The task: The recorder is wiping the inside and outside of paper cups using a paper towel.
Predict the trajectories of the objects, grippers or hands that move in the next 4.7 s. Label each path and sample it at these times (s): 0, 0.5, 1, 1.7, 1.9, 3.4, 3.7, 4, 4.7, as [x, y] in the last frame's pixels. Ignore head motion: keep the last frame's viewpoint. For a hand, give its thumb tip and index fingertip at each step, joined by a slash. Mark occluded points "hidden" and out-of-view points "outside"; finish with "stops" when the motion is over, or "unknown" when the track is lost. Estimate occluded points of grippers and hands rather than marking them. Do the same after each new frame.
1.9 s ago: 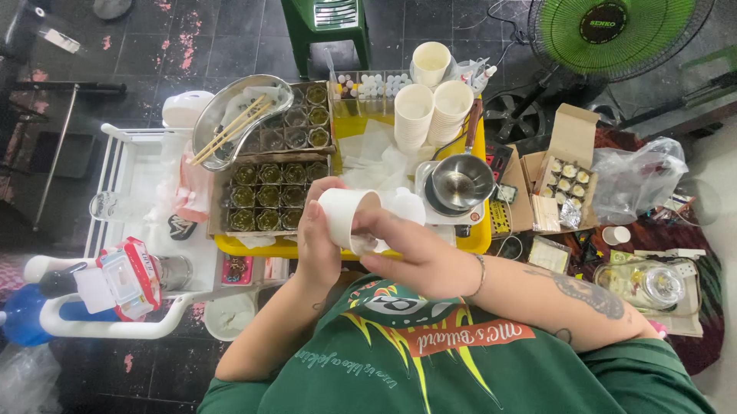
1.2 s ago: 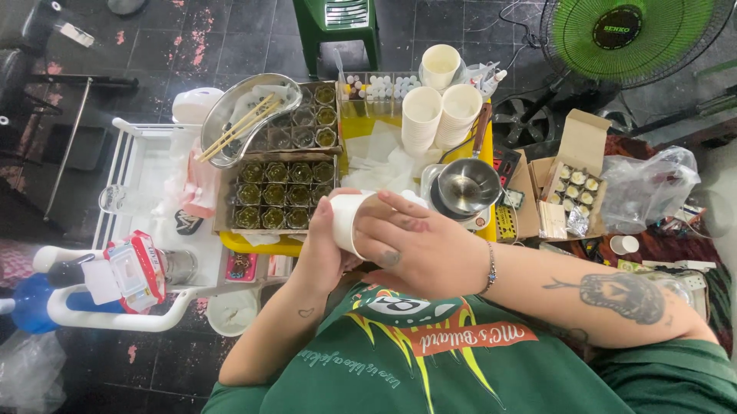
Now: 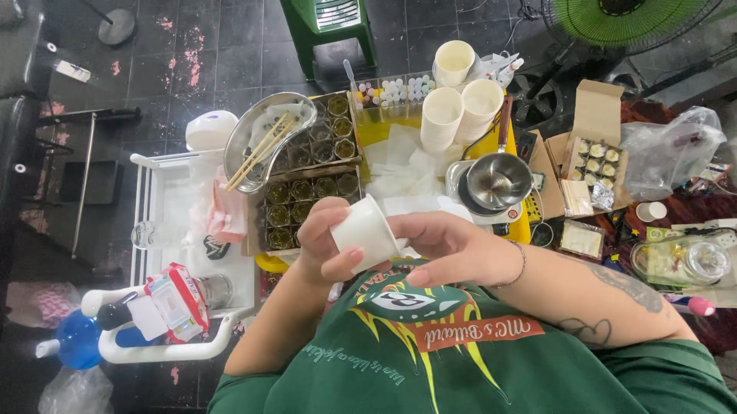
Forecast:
white paper cup: [366, 233] [369, 222] [373, 233] [375, 215] [364, 213] [370, 227] [373, 223] [366, 208] [396, 242]
white paper towel: [402, 244] [396, 237] [391, 231] [406, 219] hidden hidden hidden hidden [422, 169]
left hand: [390, 259]/[356, 254] [338, 196]/[371, 192] [340, 203]/[373, 203] [392, 247]/[362, 211] [353, 242]/[348, 189] [371, 264]/[356, 203] [363, 236]/[372, 195] [374, 235]/[348, 192] [391, 257]/[368, 251]
right hand: [415, 283]/[370, 244] [401, 250]/[372, 236] [418, 258]/[401, 249] [411, 218]/[385, 202] [396, 255]/[382, 242] [409, 262]/[388, 259] [429, 239]/[418, 224] [405, 234]/[390, 226] [436, 185]/[442, 175]

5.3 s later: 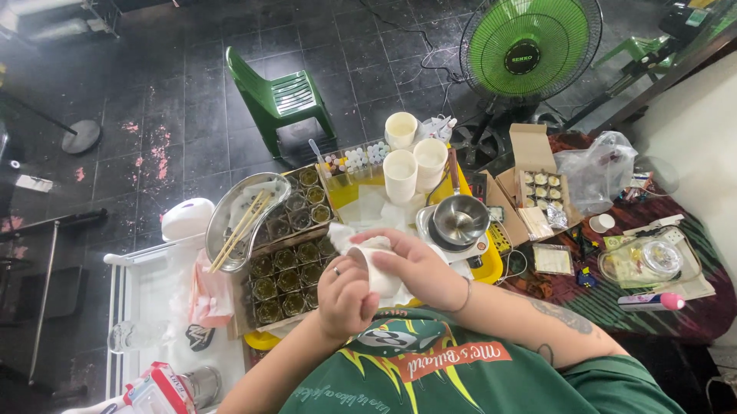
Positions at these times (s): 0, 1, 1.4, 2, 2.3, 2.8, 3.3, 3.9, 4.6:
white paper cup: [375, 265] [370, 275] [387, 276] [390, 274] [400, 278] [380, 263] [373, 261] [370, 260] [385, 274]
white paper towel: [346, 238] [353, 244] [355, 240] [373, 234] [423, 250] [397, 252] [413, 261] [391, 258] [395, 260]
left hand: [380, 290]/[364, 291] [371, 289]/[386, 267] [402, 321]/[388, 300] [402, 302]/[397, 277] [395, 306]/[398, 297] [367, 261]/[385, 252] [356, 268]/[374, 246] [347, 254]/[369, 244] [368, 254]/[398, 249]
right hand: [374, 258]/[354, 243] [380, 293]/[359, 274] [407, 303]/[371, 247] [399, 315]/[385, 246] [425, 271]/[380, 252] [407, 281]/[392, 270] [409, 296]/[393, 294] [397, 289]/[396, 288] [404, 295]/[394, 295]

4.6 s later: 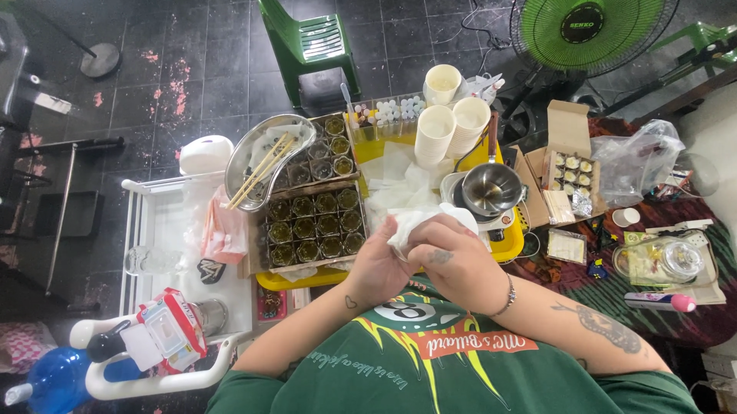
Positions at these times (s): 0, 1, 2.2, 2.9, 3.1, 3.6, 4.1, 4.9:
white paper cup: [403, 238] [405, 238] [377, 194] [378, 143] stops
white paper cup: [436, 124] [436, 124] [436, 124] [436, 124] [436, 124] [446, 123] [447, 100] [428, 178]
white paper towel: [418, 224] [430, 211] [521, 222] [546, 252] [552, 253] [552, 253] [532, 252] hidden
white spray bottle: hidden hidden [460, 232] [460, 232] [460, 232] [460, 232] [460, 232] [440, 227]
left hand: [388, 216]/[419, 215] [383, 222]/[406, 211] [392, 210]/[382, 207] [391, 161]/[384, 153] [412, 140]/[411, 130] [442, 143]/[445, 143] [453, 125]/[440, 121] [424, 196]/[430, 152]
right hand: [423, 262]/[413, 260] [428, 243]/[431, 239] [523, 247]/[521, 231] [549, 278]/[546, 263] [556, 277]/[552, 262] [560, 273]/[555, 261] [539, 269]/[531, 258] [426, 246]/[434, 204]

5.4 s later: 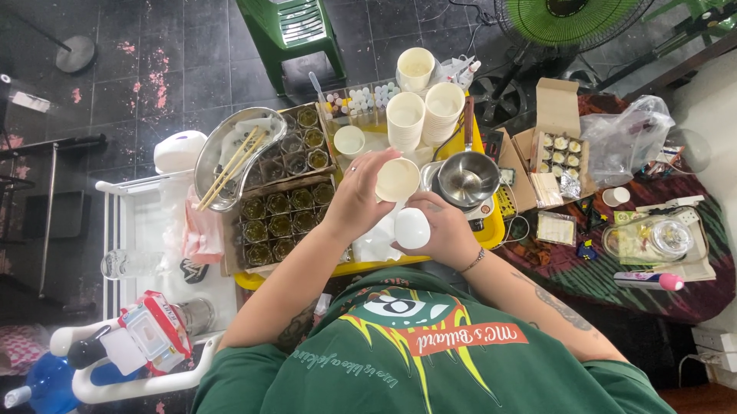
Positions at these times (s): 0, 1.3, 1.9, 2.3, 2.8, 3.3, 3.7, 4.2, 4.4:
white paper cup: [396, 181] [402, 211] [387, 230] [373, 266] [370, 246] [359, 266] [356, 270] [295, 263] [288, 266]
white paper towel: hidden [460, 228] [415, 210] [414, 205] [419, 208] [406, 212] [397, 208] [389, 248] [377, 251]
left hand: [395, 197]/[394, 154] [406, 236]/[394, 173] [398, 264]/[377, 207] [348, 294]/[396, 237] [344, 265]/[396, 223] [328, 291]/[385, 235] [324, 289]/[390, 234] [241, 259]/[334, 229] [235, 260]/[317, 234]
right hand: [397, 247]/[405, 216] [470, 245]/[480, 219] [422, 259]/[401, 241] [440, 218]/[445, 187] [460, 200]/[466, 182] [415, 237]/[410, 221] [429, 204]/[440, 207] [450, 223]/[407, 212] [416, 246]/[389, 226]

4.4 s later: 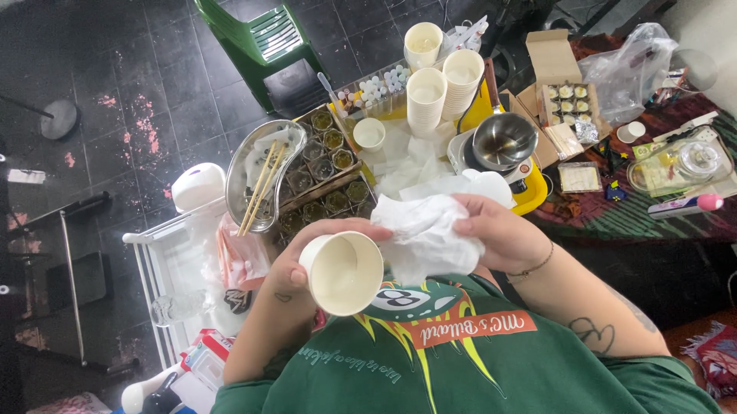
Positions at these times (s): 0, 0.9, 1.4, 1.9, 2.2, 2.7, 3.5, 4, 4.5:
white paper cup: [343, 271] [361, 256] [387, 242] [410, 230] [403, 229] [409, 228] [392, 216] [389, 211] [392, 218]
white paper towel: [425, 236] [449, 200] [411, 217] [436, 228] [427, 221] [419, 210] hidden hidden [404, 209]
left hand: [299, 276]/[363, 233] [337, 273]/[384, 223] [402, 238]/[392, 189] [390, 204]/[416, 207] [390, 200]/[413, 191] [383, 218]/[408, 198] [386, 237]/[371, 195] [376, 214]/[372, 190] [367, 230]/[387, 180]
right hand: [460, 222]/[424, 211] [502, 165]/[489, 151] [441, 225]/[434, 214] [455, 256]/[421, 255] [459, 241]/[424, 234] [439, 229]/[418, 233] [432, 279]/[404, 232] [416, 261]/[405, 239] [433, 233]/[407, 235]

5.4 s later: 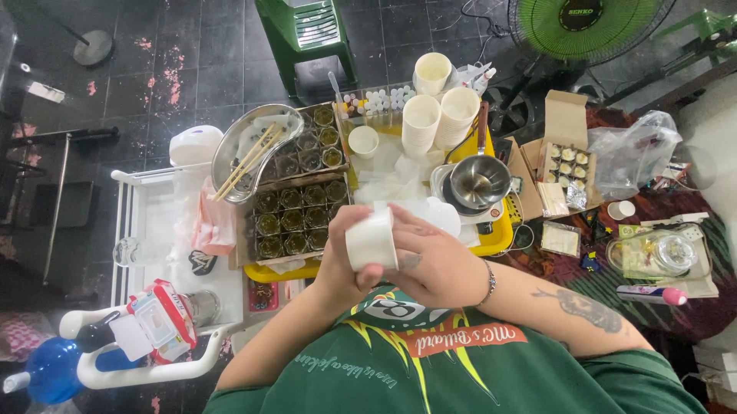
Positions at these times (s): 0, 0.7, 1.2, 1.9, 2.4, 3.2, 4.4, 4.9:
white paper cup: [372, 240] [381, 247] [385, 238] [378, 244] [387, 234] [403, 234] [389, 257] [383, 147]
white paper towel: hidden hidden hidden [389, 236] [391, 219] [396, 192] [441, 264] [532, 281]
left hand: [379, 274]/[361, 211] [394, 274]/[376, 218] [373, 253]/[379, 201] [366, 251]/[374, 192] [386, 246]/[392, 224] [413, 263]/[421, 245] [407, 292]/[405, 251] [394, 163]/[389, 150]
right hand: [388, 278]/[365, 256] [399, 291]/[392, 273] [402, 273]/[400, 263] [404, 277]/[391, 267] [399, 265]/[381, 242] [416, 243]/[407, 208] [456, 257]/[420, 247] [565, 268]/[531, 260]

